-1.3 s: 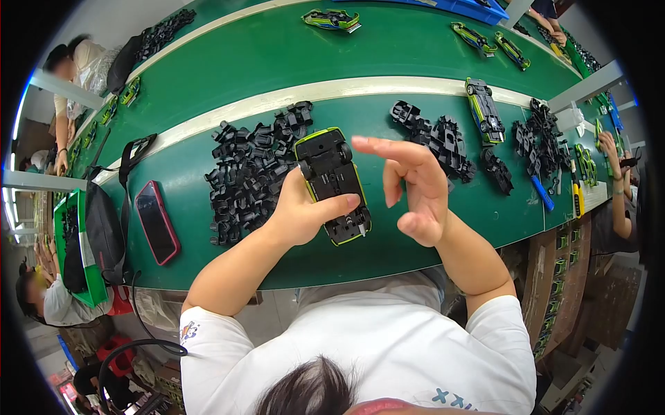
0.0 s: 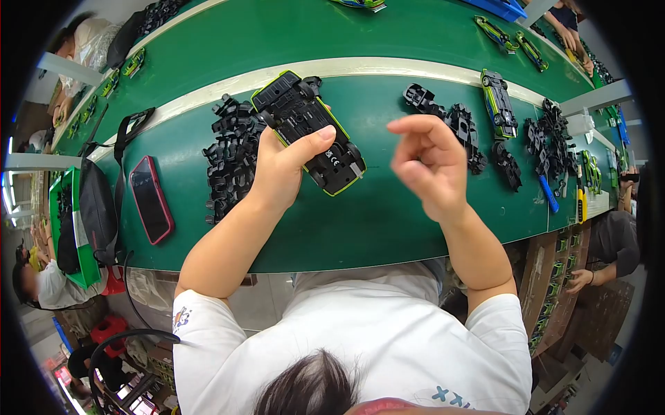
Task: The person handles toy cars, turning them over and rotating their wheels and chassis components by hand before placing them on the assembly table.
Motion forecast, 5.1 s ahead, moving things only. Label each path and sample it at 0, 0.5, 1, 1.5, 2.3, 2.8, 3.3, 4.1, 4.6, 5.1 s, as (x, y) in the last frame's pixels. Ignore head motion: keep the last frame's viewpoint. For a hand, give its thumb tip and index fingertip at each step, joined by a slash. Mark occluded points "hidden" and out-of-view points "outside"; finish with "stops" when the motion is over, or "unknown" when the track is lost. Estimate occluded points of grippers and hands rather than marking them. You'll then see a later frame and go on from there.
lime green and black toy car: (309, 133) (318, 137) (328, 145) (328, 151) (331, 160) (330, 156) (329, 151) (313, 144) stops
left hand: (326, 133)/(325, 108) (339, 139)/(329, 110) (346, 152)/(332, 117) (347, 154)/(337, 117) (354, 165)/(343, 123) (351, 159)/(343, 122) (345, 148)/(332, 113) (245, 111)/(340, 119) (231, 109)/(334, 113) (236, 113)/(337, 119)
right hand: (395, 187)/(392, 129) (345, 204)/(370, 130) (354, 180)/(380, 122) (360, 180)/(387, 120) (379, 153)/(398, 133) (373, 161)/(403, 128) (361, 183)/(388, 127) (421, 205)/(369, 140) (408, 180)/(385, 128) (412, 209)/(372, 149)

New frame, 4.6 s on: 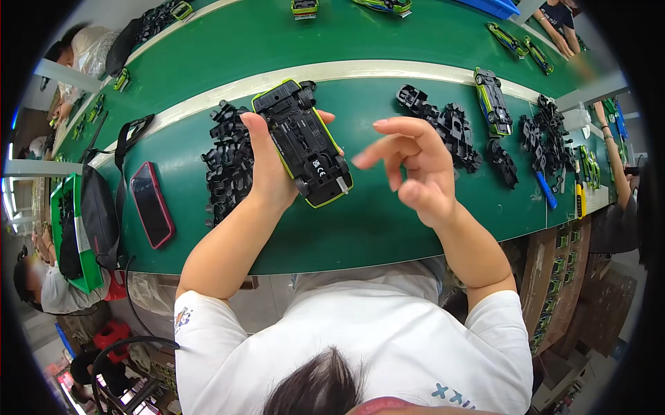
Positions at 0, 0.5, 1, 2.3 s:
lime green and black toy car: (302, 143) (305, 145) (303, 146) (345, 194)
left hand: (227, 116)/(327, 117) (231, 119)/(330, 122) (229, 121)/(329, 123) (359, 205)/(329, 170)
right hand: (398, 180)/(375, 130) (403, 208)/(363, 150) (378, 201)/(369, 151) (394, 152)/(421, 106)

